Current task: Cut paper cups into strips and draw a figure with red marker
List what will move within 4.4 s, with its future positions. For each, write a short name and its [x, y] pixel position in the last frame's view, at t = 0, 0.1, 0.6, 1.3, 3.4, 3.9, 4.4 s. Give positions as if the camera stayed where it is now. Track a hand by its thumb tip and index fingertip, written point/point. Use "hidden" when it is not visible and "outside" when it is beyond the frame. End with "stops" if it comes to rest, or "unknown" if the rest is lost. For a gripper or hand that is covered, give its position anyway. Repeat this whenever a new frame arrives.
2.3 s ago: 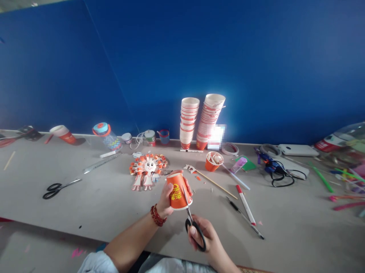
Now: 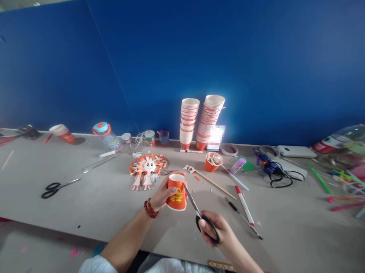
orange paper cup with yellow print: [176, 193] [176, 192] [180, 193] [175, 182] hidden [182, 188] [183, 189]
black-handled scissors: [200, 215] [203, 214] [209, 217] [189, 229] [183, 219] [184, 217] [184, 216]
left hand: [176, 189]/[182, 172] [176, 186]/[182, 173] [176, 177]/[186, 176] [163, 172]/[169, 165] unknown
right hand: [198, 218]/[204, 232] [200, 215]/[206, 230] [212, 222]/[209, 231] [187, 235]/[194, 239] [178, 224]/[188, 232] [179, 221]/[188, 230] [178, 219]/[187, 229]

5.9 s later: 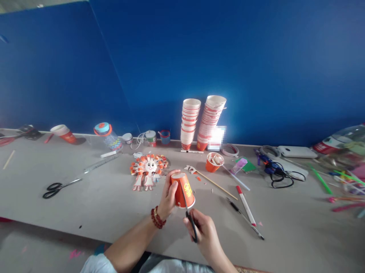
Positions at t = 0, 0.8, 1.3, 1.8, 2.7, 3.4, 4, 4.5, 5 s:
orange paper cup with yellow print: hidden [177, 180] [185, 189] [190, 190] [194, 198] [196, 201] [196, 202] [195, 202] [195, 198]
black-handled scissors: [188, 215] [199, 215] [206, 226] stops
right hand: [181, 217]/[195, 228] [205, 224]/[207, 220] [195, 202]/[193, 183] [198, 185]/[191, 179] [197, 195]/[195, 182] [198, 193]/[196, 183] stops

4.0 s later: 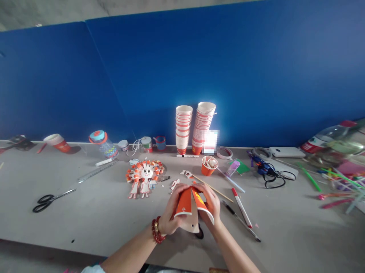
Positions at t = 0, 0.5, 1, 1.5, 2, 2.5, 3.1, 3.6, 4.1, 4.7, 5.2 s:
orange paper cup with yellow print: [191, 207] [190, 207] [190, 203] [190, 203] [180, 190] [180, 191] [174, 198] [176, 197] [178, 196] [184, 197] [176, 194]
black-handled scissors: [200, 234] [200, 234] [200, 234] [200, 234] [200, 234] [198, 218] [211, 213] [207, 238] [202, 233] [201, 227] [200, 221]
left hand: [186, 216]/[188, 188] [185, 213]/[189, 187] [185, 207]/[186, 185] [185, 207]/[187, 185] [179, 193]/[174, 175] [176, 206]/[173, 177] [166, 179]/[174, 172] unknown
right hand: [194, 194]/[192, 188] [193, 195]/[192, 187] [193, 196]/[191, 188] [193, 194]/[191, 189] [193, 199]/[194, 197] [207, 226]/[205, 214] [210, 222]/[212, 224] [202, 260]/[202, 249] [181, 242]/[192, 237] unknown

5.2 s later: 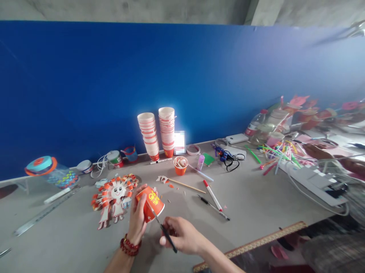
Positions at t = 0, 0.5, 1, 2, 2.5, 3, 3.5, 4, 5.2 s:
orange paper cup with yellow print: [151, 205] [155, 206] [155, 207] [155, 207] [153, 205] [154, 207] [157, 212] [150, 213] [157, 210]
black-handled scissors: [163, 229] [165, 226] [164, 224] [166, 224] [168, 224] [173, 224] [173, 226] [177, 227] hidden
left hand: [145, 192]/[145, 184] [144, 196]/[147, 188] [146, 196]/[151, 190] [145, 196]/[150, 190] [146, 196]/[149, 189] [147, 197]/[150, 189] [149, 199]/[152, 193] [149, 203]/[153, 198] [149, 195]/[153, 187]
right hand: [158, 246]/[168, 236] [165, 235]/[170, 236] [166, 233]/[171, 234] [165, 232]/[177, 234] [166, 230]/[178, 234] [168, 231]/[181, 235] [169, 235]/[181, 237] [174, 233]/[185, 238] [160, 217]/[152, 194]

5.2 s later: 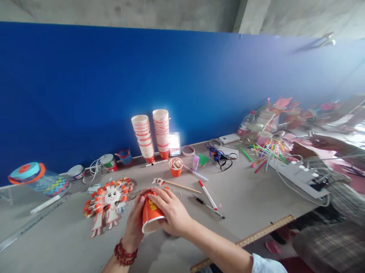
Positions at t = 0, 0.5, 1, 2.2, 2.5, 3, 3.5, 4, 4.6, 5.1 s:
orange paper cup with yellow print: [153, 213] [153, 206] [158, 208] [165, 214] [166, 215] [164, 217] stops
left hand: [144, 198]/[149, 190] [154, 207]/[150, 187] [153, 208]/[153, 189] [163, 217]/[155, 192] [164, 220]/[156, 192] [164, 221]/[158, 193] [163, 222]/[159, 194] [162, 225]/[161, 198] [161, 224]/[161, 198] [159, 224]/[159, 198]
right hand: [156, 219]/[148, 196] [155, 215]/[152, 191] [160, 203]/[156, 192] [162, 201]/[160, 199] [162, 202]/[161, 201] [162, 204]/[161, 200] [163, 205]/[163, 203] [166, 206]/[164, 204] [166, 200]/[165, 204] [165, 198]/[165, 203]

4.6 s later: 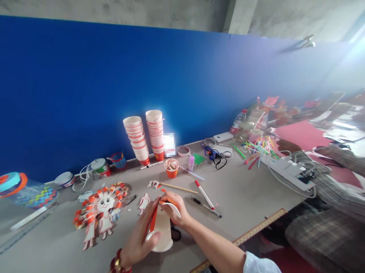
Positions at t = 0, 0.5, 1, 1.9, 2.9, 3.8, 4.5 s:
orange paper cup with yellow print: [161, 224] [161, 224] [160, 222] [159, 215] [157, 213] [157, 214] [157, 217]
left hand: [158, 230]/[157, 202] [156, 229]/[155, 202] [148, 234]/[154, 200] [154, 214]/[155, 196] [148, 212]/[156, 197] [145, 211]/[156, 197] [140, 221]/[156, 201]
right hand: [163, 204]/[162, 208] [161, 202]/[161, 207] [158, 204]/[162, 206] [161, 198]/[161, 199] [160, 196]/[166, 203] [162, 193]/[164, 199] [162, 196]/[163, 200]

